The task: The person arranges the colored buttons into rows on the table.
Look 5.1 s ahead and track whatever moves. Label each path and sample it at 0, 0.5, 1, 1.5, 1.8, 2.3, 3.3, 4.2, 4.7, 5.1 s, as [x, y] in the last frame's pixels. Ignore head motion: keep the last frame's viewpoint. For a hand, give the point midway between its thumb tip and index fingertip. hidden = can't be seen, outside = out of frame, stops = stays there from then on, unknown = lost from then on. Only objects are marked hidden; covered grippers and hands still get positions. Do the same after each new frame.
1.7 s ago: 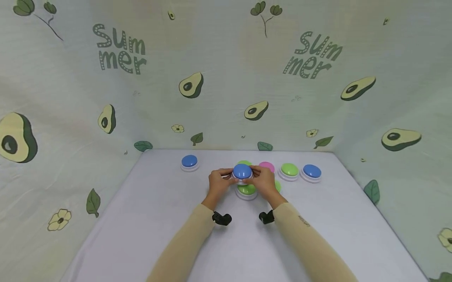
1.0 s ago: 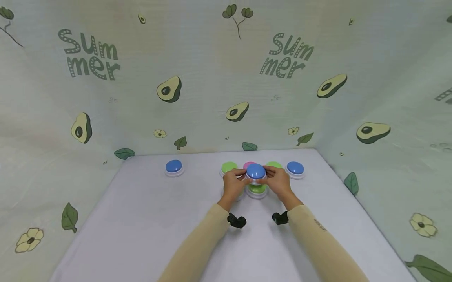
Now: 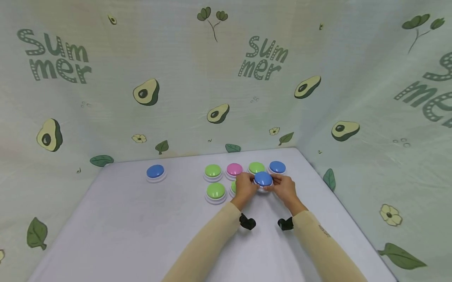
left hand: [259, 183] [259, 188] [262, 188] [262, 188] [261, 188] [264, 189] [237, 178] [163, 175] [148, 174] [148, 171]
right hand: [270, 182] [271, 186] [273, 188] [273, 189] [273, 188] [273, 190] [256, 178] [185, 182] [170, 186] [166, 187]

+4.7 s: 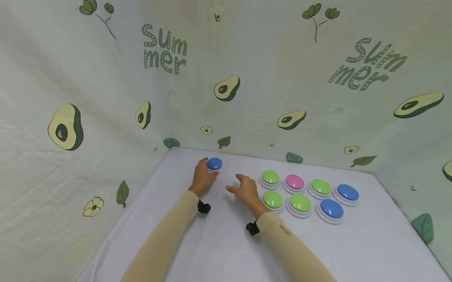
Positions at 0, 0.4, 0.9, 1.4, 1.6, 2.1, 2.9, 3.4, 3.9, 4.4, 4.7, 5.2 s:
blue button with white base: [215, 165] [215, 165] [215, 166] [220, 175] [222, 180] [227, 187] [228, 189] [228, 190] [239, 187] [272, 184] [295, 186] [339, 194]
left hand: [212, 166] [212, 164] [215, 164] [219, 176] [221, 180] [224, 189] [223, 193] [223, 195] [235, 192] [268, 189] [293, 191] [334, 202]
right hand: [232, 183] [228, 183] [231, 183] [234, 186] [234, 187] [233, 190] [234, 193] [235, 195] [246, 192] [282, 189] [307, 192] [354, 202]

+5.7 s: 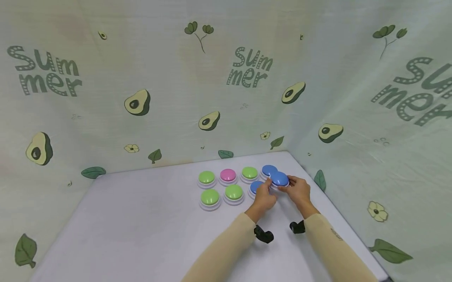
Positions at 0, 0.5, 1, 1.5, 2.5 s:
left hand: [276, 190] [282, 196] [283, 198] stops

